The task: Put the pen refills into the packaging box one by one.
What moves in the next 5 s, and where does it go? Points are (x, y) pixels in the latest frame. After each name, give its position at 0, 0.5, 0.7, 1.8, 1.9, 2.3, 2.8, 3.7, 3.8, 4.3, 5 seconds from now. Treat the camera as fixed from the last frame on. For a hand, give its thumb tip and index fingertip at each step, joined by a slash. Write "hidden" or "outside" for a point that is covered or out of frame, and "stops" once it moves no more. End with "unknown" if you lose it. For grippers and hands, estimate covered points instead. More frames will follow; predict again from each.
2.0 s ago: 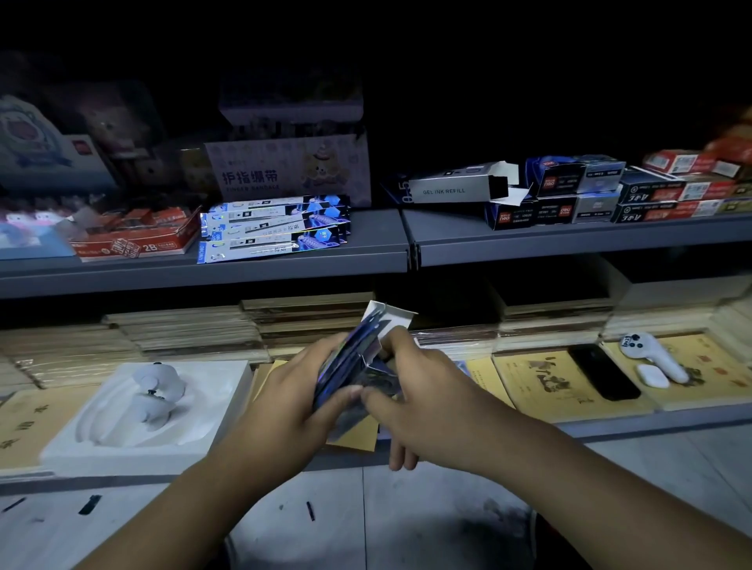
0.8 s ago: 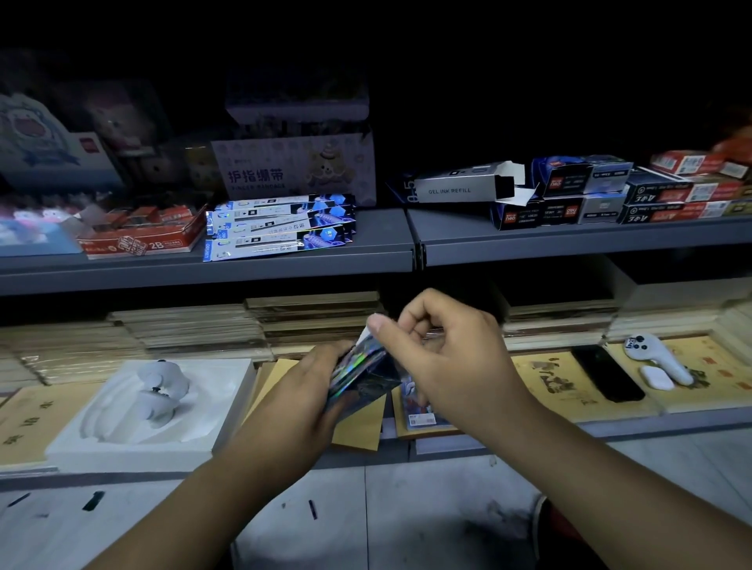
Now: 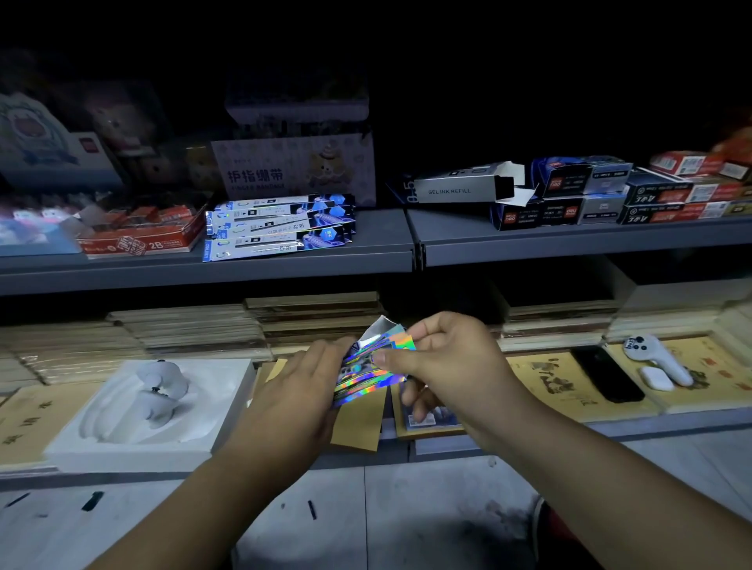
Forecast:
dark blue refill packaging box: (367, 376) (358, 372) (351, 376) (358, 379) (358, 380) (366, 383) (371, 382) (378, 380) (375, 385) (370, 382) (367, 380)
bunch of holographic refill packets: (353, 374) (341, 365) (328, 356) (319, 348) (320, 349) (340, 357) (346, 363) (359, 367) (360, 369) (355, 375) (354, 348)
holographic pen refill packet: (376, 358) (388, 327) (422, 286) (417, 291) (409, 298) (390, 333) (390, 343) hidden hidden hidden hidden
holographic pen refill packet: hidden hidden hidden hidden hidden hidden hidden hidden hidden (370, 356) (380, 339)
left hand: (338, 401)/(355, 339) (342, 388)/(345, 331) (337, 375)/(331, 339) (343, 371)/(342, 353) (346, 367)/(343, 348) (360, 379)/(366, 344) (359, 383)/(365, 339) (367, 393)/(377, 351) (370, 395)/(379, 352) (345, 398)/(354, 343) (345, 390)/(350, 336)
right hand: (376, 354)/(405, 341) (438, 282)/(434, 311) (492, 255)/(482, 255) (480, 260)/(471, 257) (473, 268)/(461, 264) (399, 330)/(405, 339) (409, 343)/(394, 336) (377, 393)/(376, 381) (392, 377)/(396, 391) (385, 333)/(412, 357) (414, 299)/(411, 312)

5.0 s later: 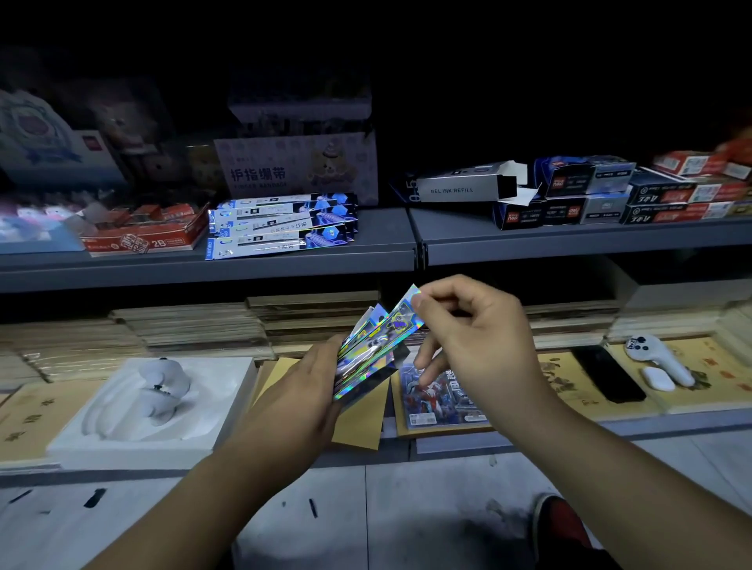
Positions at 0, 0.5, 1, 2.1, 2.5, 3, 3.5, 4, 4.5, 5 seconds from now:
bunch of holographic refill packets: (356, 347) (360, 346) (353, 335) (329, 341) (346, 350) (360, 359) (363, 365) (352, 351) (330, 341) (331, 343)
holographic pen refill packet: (382, 337) (394, 327) (408, 317) (442, 278) (414, 312) (401, 343) hidden hidden hidden hidden
left hand: (347, 389)/(352, 335) (352, 384)/(356, 329) (354, 380)/(351, 330) (351, 365)/(351, 330) (362, 375)/(365, 335) (373, 389)/(376, 335) (374, 388)/(382, 346) (364, 376)/(377, 325) (352, 366)/(361, 325) (367, 380)/(365, 343)
right hand: (416, 298)/(413, 311) (405, 313)/(408, 318) (451, 281)/(449, 284) (435, 282)/(441, 287) (420, 298)/(424, 311) (398, 345)/(398, 357) (370, 400)/(371, 376) (359, 366)/(361, 353) (382, 338)/(410, 283) (369, 353)/(385, 311)

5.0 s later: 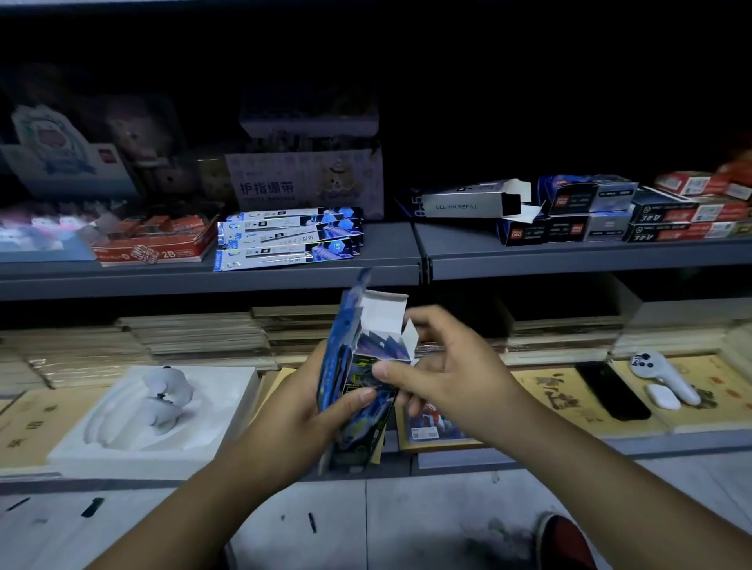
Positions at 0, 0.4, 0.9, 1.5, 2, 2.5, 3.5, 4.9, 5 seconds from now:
dark blue refill packaging box: (367, 388) (376, 384) (380, 384) (356, 384) (360, 388) (369, 389) (376, 405) (381, 397) (383, 393)
bunch of holographic refill packets: (336, 356) (363, 374) (368, 375) (329, 356) (338, 363) (348, 373) (364, 390) stops
holographic pen refill packet: hidden (383, 349) (416, 333) (446, 303) (442, 312) (413, 346) hidden hidden hidden
left hand: (371, 394)/(369, 357) (371, 395)/(364, 327) (364, 399)/(361, 331) (351, 381)/(352, 347) (357, 392)/(360, 348) (368, 401)/(371, 349) (378, 417)/(387, 371) (373, 408)/(370, 339) (376, 404)/(372, 334)
right hand: (374, 368)/(390, 326) (404, 320)/(420, 362) (424, 298)/(432, 326) (458, 281)/(451, 291) (455, 285)/(448, 296) (392, 357)/(398, 365) (393, 409)/(376, 415) (393, 353)/(410, 367) (394, 342)/(407, 364)

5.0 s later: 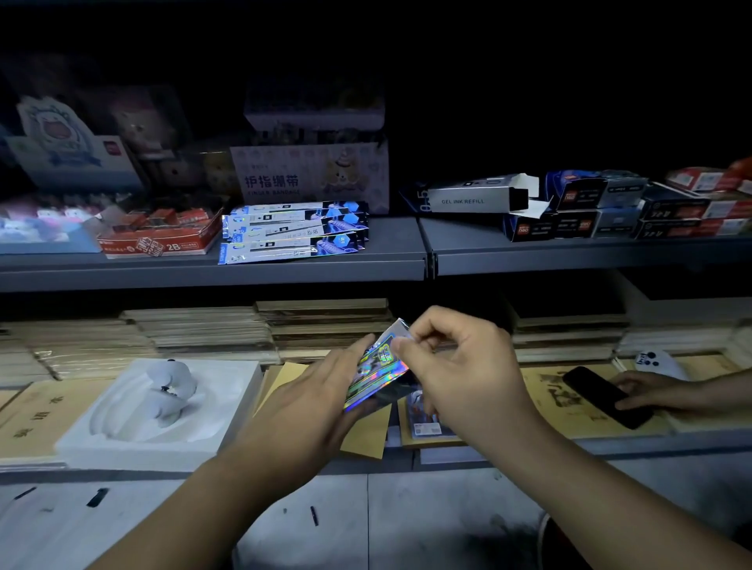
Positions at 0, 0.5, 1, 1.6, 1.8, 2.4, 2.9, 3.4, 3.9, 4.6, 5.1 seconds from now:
dark blue refill packaging box: (388, 388) (382, 382) (355, 374) (358, 374) (366, 376) (378, 380) (382, 383) (375, 383) (376, 383) (378, 384) (384, 387)
bunch of holographic refill packets: (367, 380) (368, 372) (334, 350) (331, 350) (340, 355) (358, 361) (366, 367) (360, 366) (365, 362) (366, 363) (370, 367)
holographic pen refill packet: (380, 357) (401, 335) (461, 281) (448, 289) (418, 315) (409, 337) hidden hidden hidden hidden hidden
left hand: (381, 399)/(377, 329) (376, 392)/(371, 331) (353, 377)/(345, 332) (359, 377)/(351, 325) (364, 381)/(359, 331) (371, 394)/(377, 343) (378, 399)/(381, 349) (371, 398)/(371, 347) (371, 399)/(373, 345) (374, 395)/(375, 343) (376, 401)/(380, 348)
right hand: (400, 337)/(413, 359) (409, 310)/(423, 332) (483, 267)/(485, 277) (455, 282)/(456, 275) (414, 324)/(412, 332) (417, 334)/(419, 349) (411, 371)/(402, 387) (388, 380)/(377, 354) (400, 363)/(395, 353) (406, 368)/(388, 372) (386, 401)/(369, 389)

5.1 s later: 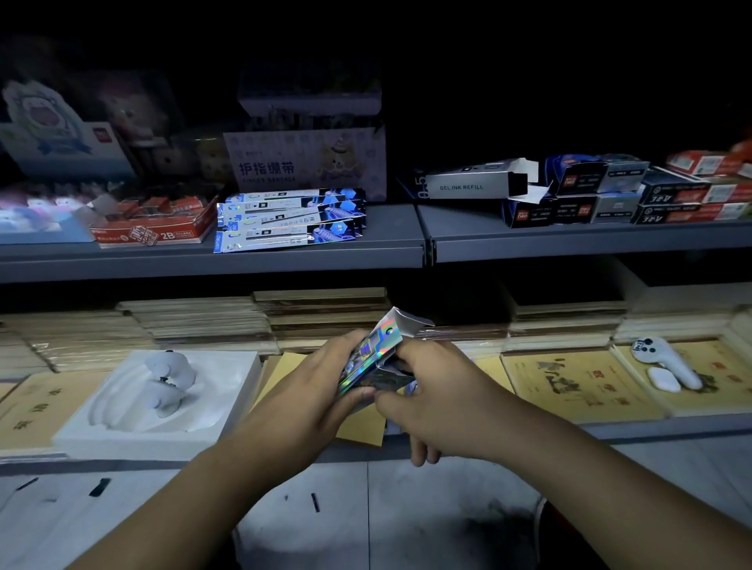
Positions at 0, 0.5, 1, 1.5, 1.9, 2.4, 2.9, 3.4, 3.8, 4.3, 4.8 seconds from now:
dark blue refill packaging box: (383, 374) (389, 378) (384, 366) (372, 368) (379, 368) (376, 364) (349, 362) (363, 365) (364, 361) (374, 363) (375, 369)
bunch of holographic refill packets: (369, 354) (376, 358) (366, 348) (357, 351) (360, 352) (358, 336) (323, 335) (332, 344) (339, 342) (351, 353) (357, 360)
holographic pen refill packet: hidden hidden hidden (369, 335) (377, 339) (388, 319) (460, 273) (415, 308) (395, 334) (409, 344) (413, 362)
left hand: (375, 387)/(379, 334) (377, 389)/(384, 338) (375, 376)/(380, 328) (371, 379)/(370, 330) (369, 380)/(366, 322) (368, 373)/(364, 319) (345, 367)/(347, 321) (365, 385)/(362, 329) (368, 385)/(364, 328) (375, 389)/(369, 330) (375, 392)/(370, 338)
right hand: (384, 387)/(368, 376) (374, 396)/(363, 390) (374, 362)/(380, 373) (370, 335)/(385, 335) (409, 310)/(409, 335) (411, 296)/(407, 313) (497, 246)/(510, 248) (427, 292)/(437, 298) (389, 339)/(401, 343) (408, 349)/(406, 357) (409, 376)/(407, 381)

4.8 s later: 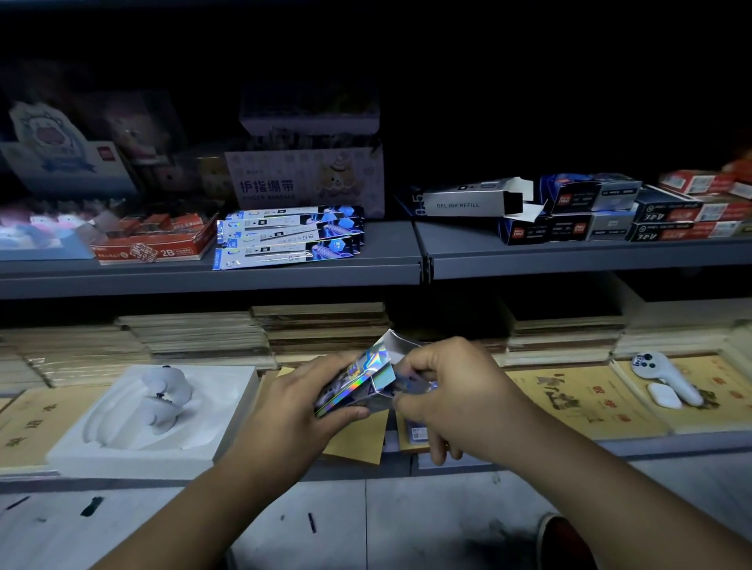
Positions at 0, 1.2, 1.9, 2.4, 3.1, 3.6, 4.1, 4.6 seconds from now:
bunch of holographic refill packets: (354, 378) (343, 367) (352, 363) (366, 377) (370, 383) (364, 377) (363, 374) (349, 363)
holographic pen refill packet: (410, 381) (410, 339) (413, 347) (419, 367) hidden hidden hidden hidden
left hand: (372, 411)/(367, 356) (366, 404)/(369, 349) (377, 401)/(368, 339) (376, 411)/(374, 353) (373, 414)/(378, 361) (377, 409)/(376, 352) (382, 408)/(376, 348) (374, 400)/(362, 338)
right hand: (406, 395)/(404, 400) (421, 338)/(427, 364) (404, 351)/(402, 354) (411, 373)/(419, 386) (379, 428)/(363, 413) (372, 413)/(358, 392) (392, 388)/(378, 396) (389, 357)/(388, 369)

